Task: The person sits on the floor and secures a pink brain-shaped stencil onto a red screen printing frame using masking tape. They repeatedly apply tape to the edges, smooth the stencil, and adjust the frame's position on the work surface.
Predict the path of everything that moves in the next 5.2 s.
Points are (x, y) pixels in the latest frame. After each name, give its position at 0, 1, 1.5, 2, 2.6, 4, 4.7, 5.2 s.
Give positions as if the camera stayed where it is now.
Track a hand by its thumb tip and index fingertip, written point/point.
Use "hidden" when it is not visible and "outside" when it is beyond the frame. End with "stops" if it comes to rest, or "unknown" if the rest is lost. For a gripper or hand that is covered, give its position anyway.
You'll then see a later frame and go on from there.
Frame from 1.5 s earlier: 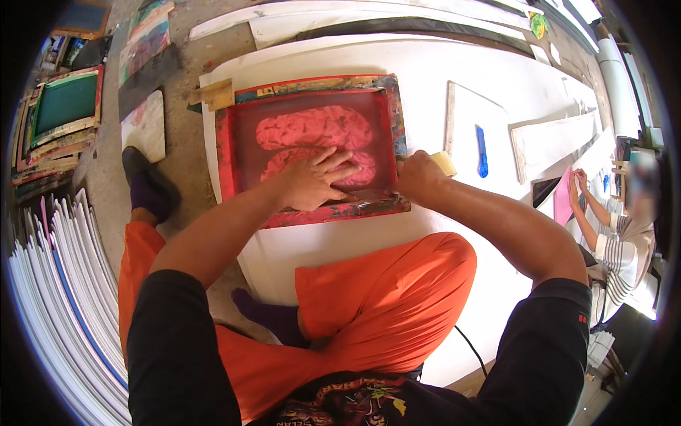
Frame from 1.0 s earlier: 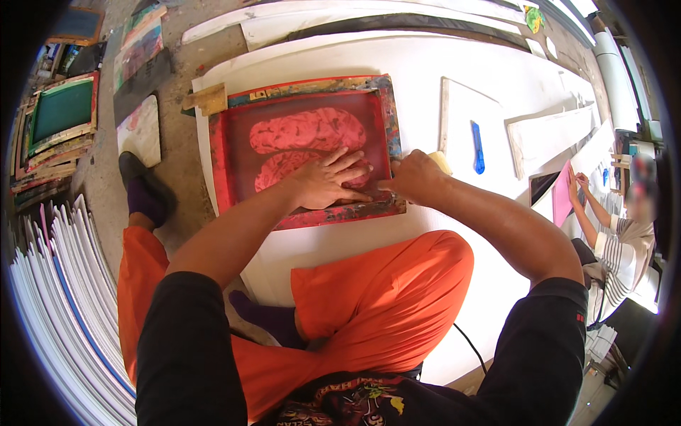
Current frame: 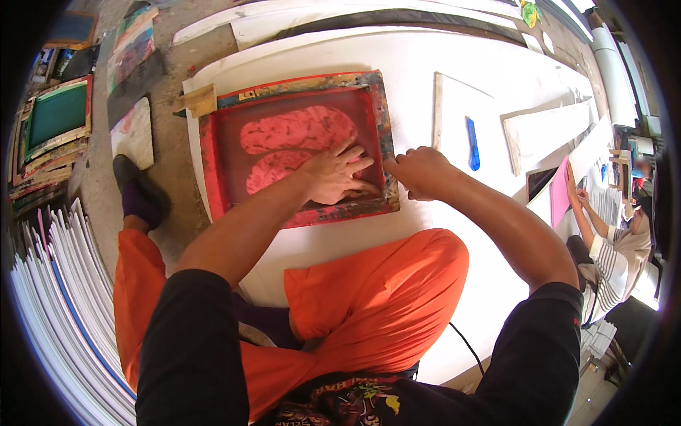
roll of yellowish tape: (431, 164) (422, 174) (422, 173) (420, 174) (421, 165) (413, 112) stops
blue utility knife: (472, 144) (467, 134) (397, 185) (394, 188) (402, 200) (458, 157) stops
left hand: (358, 194)/(376, 190) (412, 175)/(399, 167) (414, 175)/(397, 165) (413, 174)/(392, 167) (412, 162)/(399, 159) (385, 222)/(374, 187) (385, 215)/(370, 188) (374, 209)/(363, 186)
right hand: (412, 191)/(397, 170) (464, 142)/(475, 138) (403, 217)/(399, 179) (400, 218)/(397, 184) (409, 225)/(406, 201) (379, 177)/(394, 175) (393, 196)/(385, 184) (397, 194)/(383, 183)

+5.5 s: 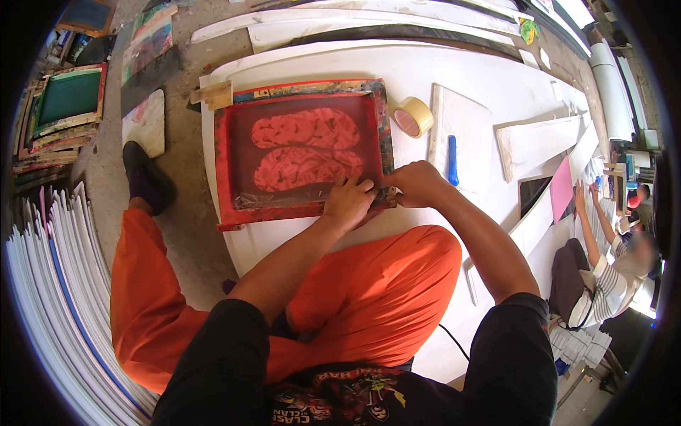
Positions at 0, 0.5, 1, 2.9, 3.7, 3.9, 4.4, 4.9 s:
left hand: (375, 209)/(370, 194) (377, 208)/(366, 190) (227, 190)/(220, 193) (225, 196)/(221, 202) (233, 194)/(220, 190) (235, 193)/(222, 189) (233, 194)/(224, 191) (249, 196)/(220, 187)
right hand: (394, 200)/(386, 187) (401, 200)/(390, 190) (255, 207)/(255, 197) (250, 223)/(247, 216) (249, 233)/(254, 209) (252, 228)/(259, 206) (249, 223)/(252, 207) (288, 209)/(274, 194)

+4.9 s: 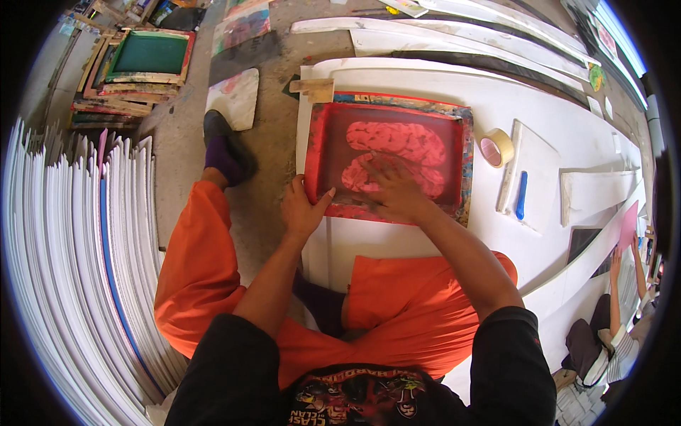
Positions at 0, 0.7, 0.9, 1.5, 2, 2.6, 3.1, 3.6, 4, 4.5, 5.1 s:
left hand: (329, 190)/(301, 175) (320, 171)/(308, 179) (317, 172)/(309, 178) (315, 171)/(306, 177) (314, 170)/(305, 176) (357, 200)/(342, 174) (391, 229)/(381, 208) (392, 228)/(386, 205) (388, 231)/(383, 207) (368, 229)/(353, 199) (349, 232)/(334, 206)
right hand: (366, 210)/(356, 193) (369, 210)/(359, 201) (345, 206)/(338, 197) (398, 217)/(385, 201) (419, 224)/(410, 207) (444, 222)/(451, 199) (433, 236)/(442, 221) (414, 222)/(409, 209) (400, 219)/(397, 211) (434, 234)/(437, 219) (438, 230)/(437, 218)

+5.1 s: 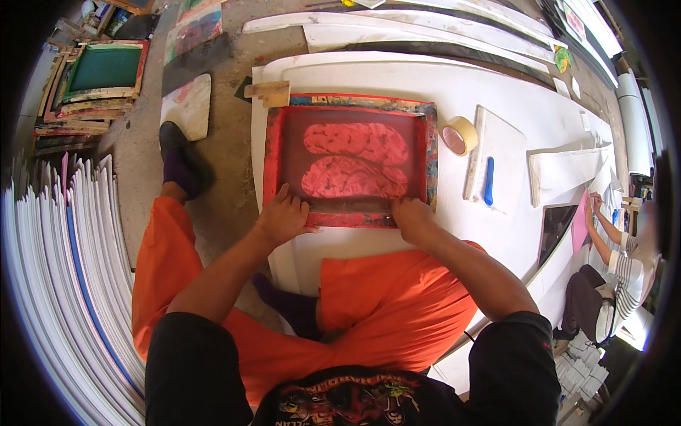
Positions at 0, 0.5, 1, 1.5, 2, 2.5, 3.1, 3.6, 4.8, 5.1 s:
red screen printing frame: (352, 159) (352, 160) (351, 158) (329, 150) (342, 149) stops
left hand: (314, 234)/(296, 210) (301, 234)/(287, 212) (298, 220)/(290, 237) (258, 166)/(265, 175) (293, 147)/(264, 136) (289, 153)/(263, 139) (282, 149)/(265, 137) stops
right hand: (405, 223)/(403, 211) (399, 227)/(398, 213) (399, 120)/(402, 94) (393, 129)/(407, 120) (351, 157)/(346, 137) (285, 117)/(279, 113) (311, 181)/(305, 170) (329, 213)/(327, 209) (300, 137)/(297, 131) (314, 200)/(315, 190)

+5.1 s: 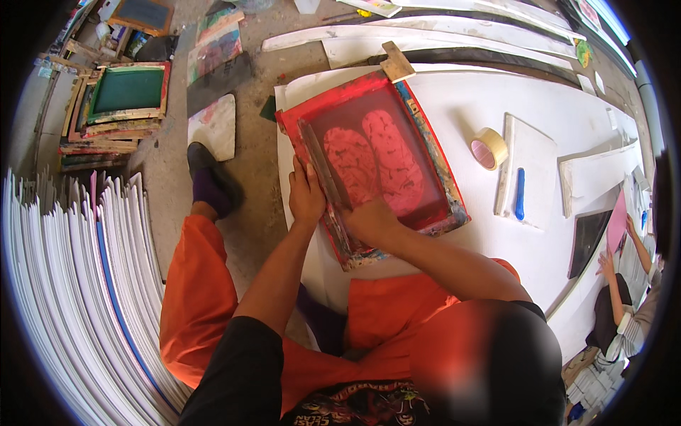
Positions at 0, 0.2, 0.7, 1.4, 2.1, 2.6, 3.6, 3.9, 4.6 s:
left hand: (310, 167)/(294, 156) (311, 169)/(295, 156) (311, 172)/(296, 157) (307, 141)/(295, 129) (312, 157)/(304, 147) (324, 175)/(318, 171) (332, 187)/(324, 176) (333, 187)/(324, 174) (346, 273)/(357, 250)
right hand: (344, 218)/(345, 207) (322, 175)/(324, 156) (302, 154)/(311, 131) (324, 217)/(330, 187) (321, 232)/(335, 196) (323, 233)/(335, 216) (349, 257)/(353, 242) (345, 266)/(363, 246) (375, 284)/(370, 251)

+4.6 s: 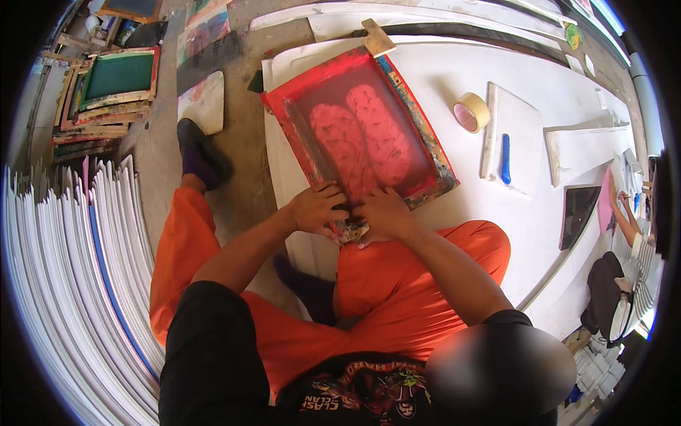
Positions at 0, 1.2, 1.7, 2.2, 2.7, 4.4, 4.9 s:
red screen printing frame: (360, 141) (361, 142) (354, 134) (350, 129) (351, 128) (345, 144) (344, 138)
left hand: (334, 240)/(344, 216) (336, 246)/(348, 220) (316, 230)/(333, 203) (324, 221)/(330, 196) (323, 223)/(331, 195) (260, 208)/(258, 160) (264, 195)/(247, 154)
right hand: (364, 249)/(357, 217) (372, 235)/(361, 215) (354, 221)/(345, 202) (346, 213)/(341, 192) (347, 214)/(342, 192) (247, 168)/(266, 130) (244, 168)/(257, 131)

